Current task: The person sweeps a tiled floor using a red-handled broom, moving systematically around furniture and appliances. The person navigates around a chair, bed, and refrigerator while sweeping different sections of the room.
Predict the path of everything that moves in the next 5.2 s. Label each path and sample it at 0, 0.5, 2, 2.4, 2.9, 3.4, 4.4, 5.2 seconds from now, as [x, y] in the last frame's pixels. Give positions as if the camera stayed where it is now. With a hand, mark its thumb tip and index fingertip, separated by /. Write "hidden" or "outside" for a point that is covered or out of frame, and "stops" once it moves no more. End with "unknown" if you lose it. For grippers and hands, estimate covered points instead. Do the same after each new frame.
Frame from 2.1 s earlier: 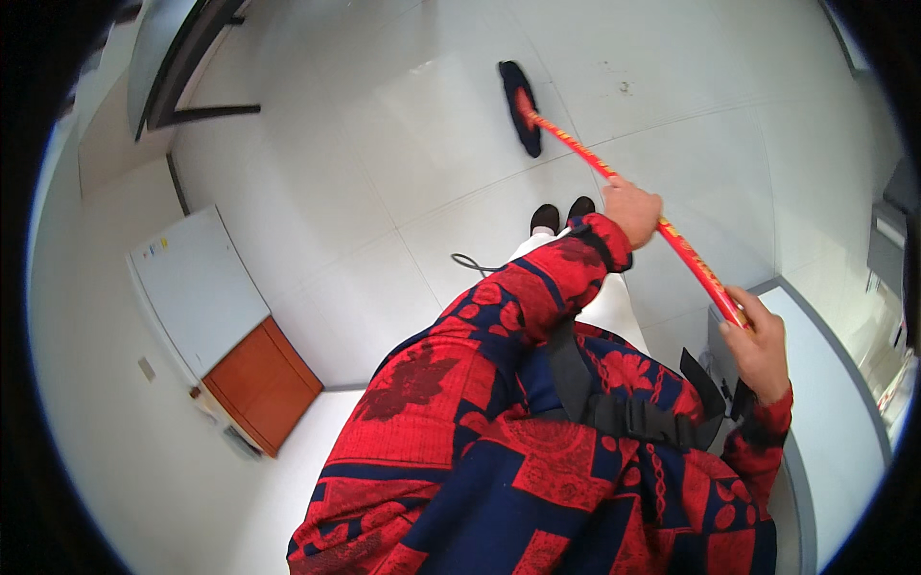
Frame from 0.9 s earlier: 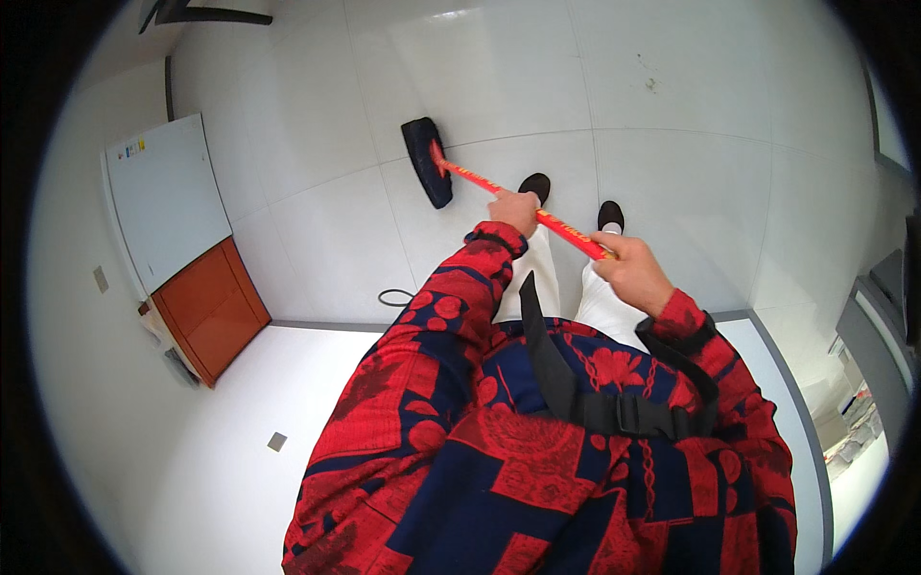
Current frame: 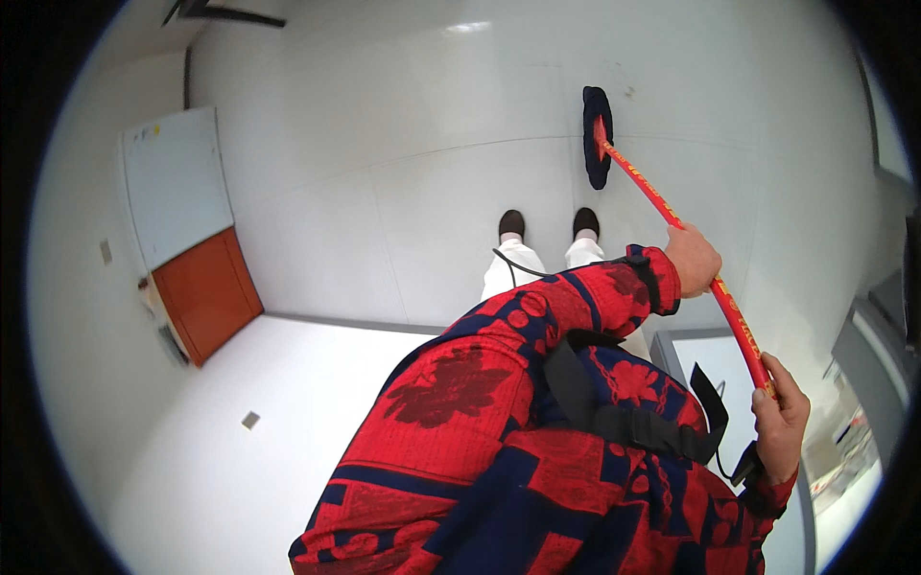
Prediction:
red-handled broom with dark head: [656, 200] [401, 187] [558, 189] [662, 211] [418, 193] [319, 197] [641, 193] [752, 152]
left hand: [696, 284]/[693, 268] [463, 196]/[459, 191] [603, 232]/[595, 222] [702, 277]/[695, 260] [483, 209]/[479, 204] [364, 203]/[360, 196] [676, 241]/[665, 225] [770, 228]/[765, 210]
right hand: [760, 393]/[762, 355] [503, 233]/[498, 217] [670, 285]/[662, 271] [767, 360]/[764, 335] [540, 252]/[529, 233] [356, 218]/[356, 217] [758, 314]/[754, 297] [836, 326]/[837, 295]

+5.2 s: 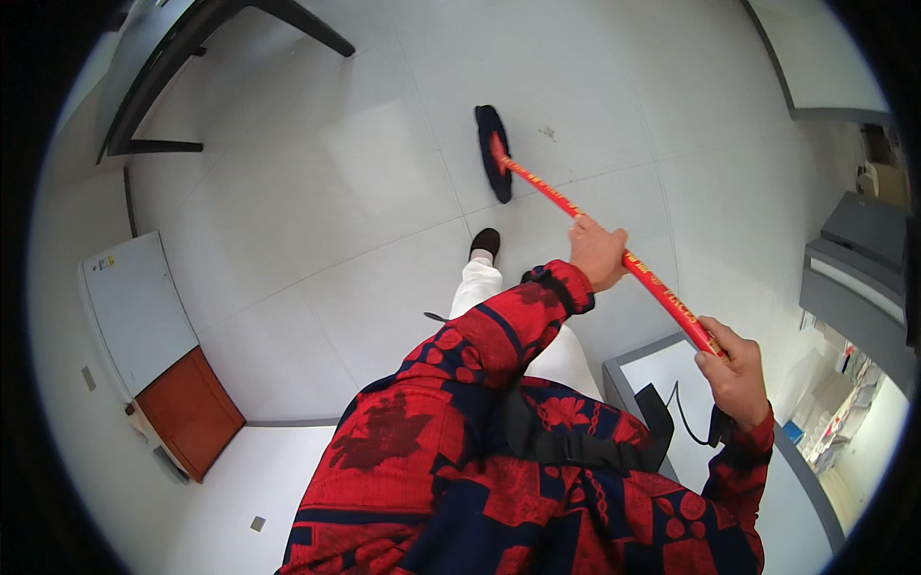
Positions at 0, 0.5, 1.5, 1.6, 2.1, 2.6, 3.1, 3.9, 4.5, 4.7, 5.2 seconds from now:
red-handled broom with dark head: [563, 203] [349, 199] [576, 148] [585, 150] [655, 113] [432, 59] [330, 153] [488, 3] [607, 14] [558, 3] [384, 21]
left hand: [622, 261]/[611, 246] [407, 226]/[396, 218] [602, 213]/[599, 200] [611, 215]/[609, 202] [683, 202]/[680, 188] [504, 122]/[498, 110] [397, 177]/[384, 177] [537, 54]/[537, 51] [662, 84]/[660, 76] [618, 68]/[617, 62] [428, 69]/[419, 64]
right hand: [700, 355]/[698, 319] [442, 248]/[433, 236] [693, 238]/[682, 226] [702, 242]/[693, 230] [757, 253]/[752, 222] [577, 90]/[566, 76] [402, 100]/[396, 108] outside [758, 58]/[746, 52] [723, 42]/[708, 35] [478, 5]/[467, 9]

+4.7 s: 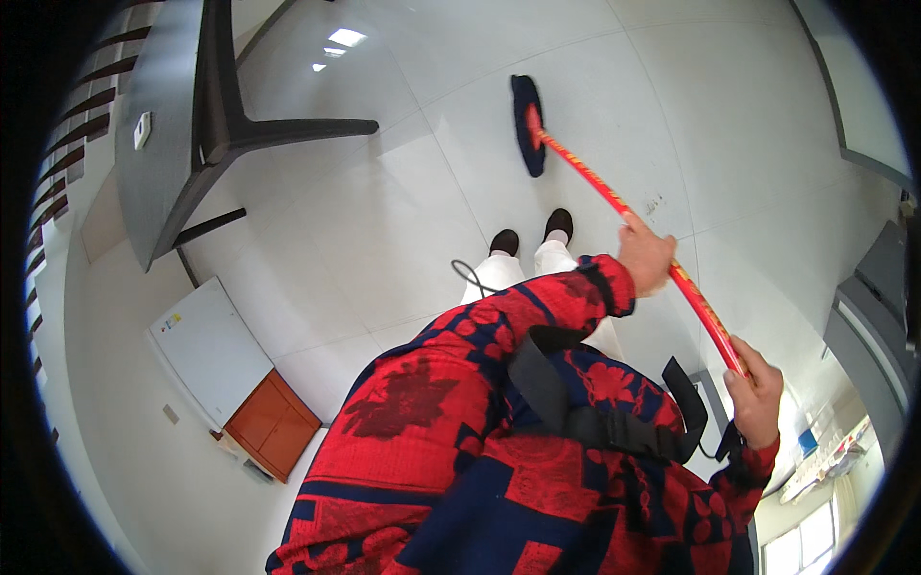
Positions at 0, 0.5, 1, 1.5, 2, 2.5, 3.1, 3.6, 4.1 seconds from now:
red-handled broom with dark head: [607, 193] [414, 191] [521, 117] [586, 93] [421, 104] [481, 96] [612, 64] [366, 44] [311, 68]
left hand: [657, 267]/[660, 251] [471, 218]/[460, 209] [584, 170]/[580, 165] [657, 195]/[655, 179] [502, 149]/[494, 141] [544, 151]/[539, 146] [663, 161]/[663, 149] [425, 75]/[427, 70] [363, 92]/[355, 88]
right hand: [733, 375]/[735, 340] [518, 231]/[506, 219] [651, 208]/[643, 187] [705, 280]/[714, 232] [565, 162]/[560, 141] [605, 165]/[603, 151] [747, 234]/[745, 204] [478, 47]/[473, 47] [357, 50]/[352, 52]

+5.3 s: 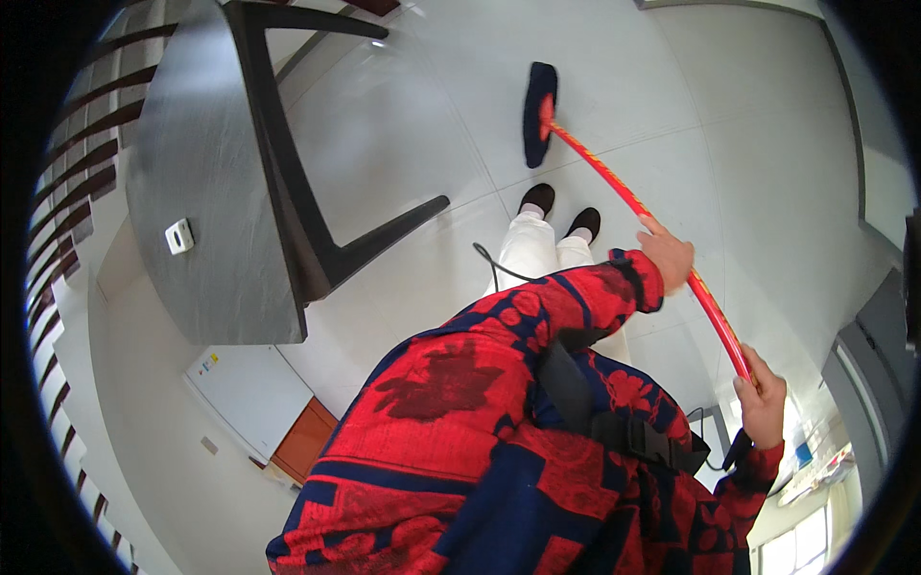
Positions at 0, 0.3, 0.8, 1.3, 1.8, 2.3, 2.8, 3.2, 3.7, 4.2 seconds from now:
red-handled broom with dark head: [627, 196] [459, 165] [411, 193] [549, 188] [716, 274] [646, 157] [391, 92] [431, 76] [647, 124] [709, 125]
left hand: [669, 268]/[671, 256] [524, 198]/[517, 188] [454, 210]/[440, 200] [600, 234]/[582, 217] [713, 345]/[715, 316] [681, 242]/[673, 218] [448, 124]/[434, 119] [484, 119]/[472, 112] [673, 190]/[646, 171] [717, 236]/[721, 218]
right hand: [740, 384]/[744, 347] [610, 248]/[595, 221] [482, 220]/[476, 218] [668, 298]/[662, 270] [734, 441]/[748, 413] [743, 358]/[747, 327] [488, 112]/[474, 102] [535, 110]/[518, 103] [741, 294]/[738, 266] [780, 357]/[783, 321]

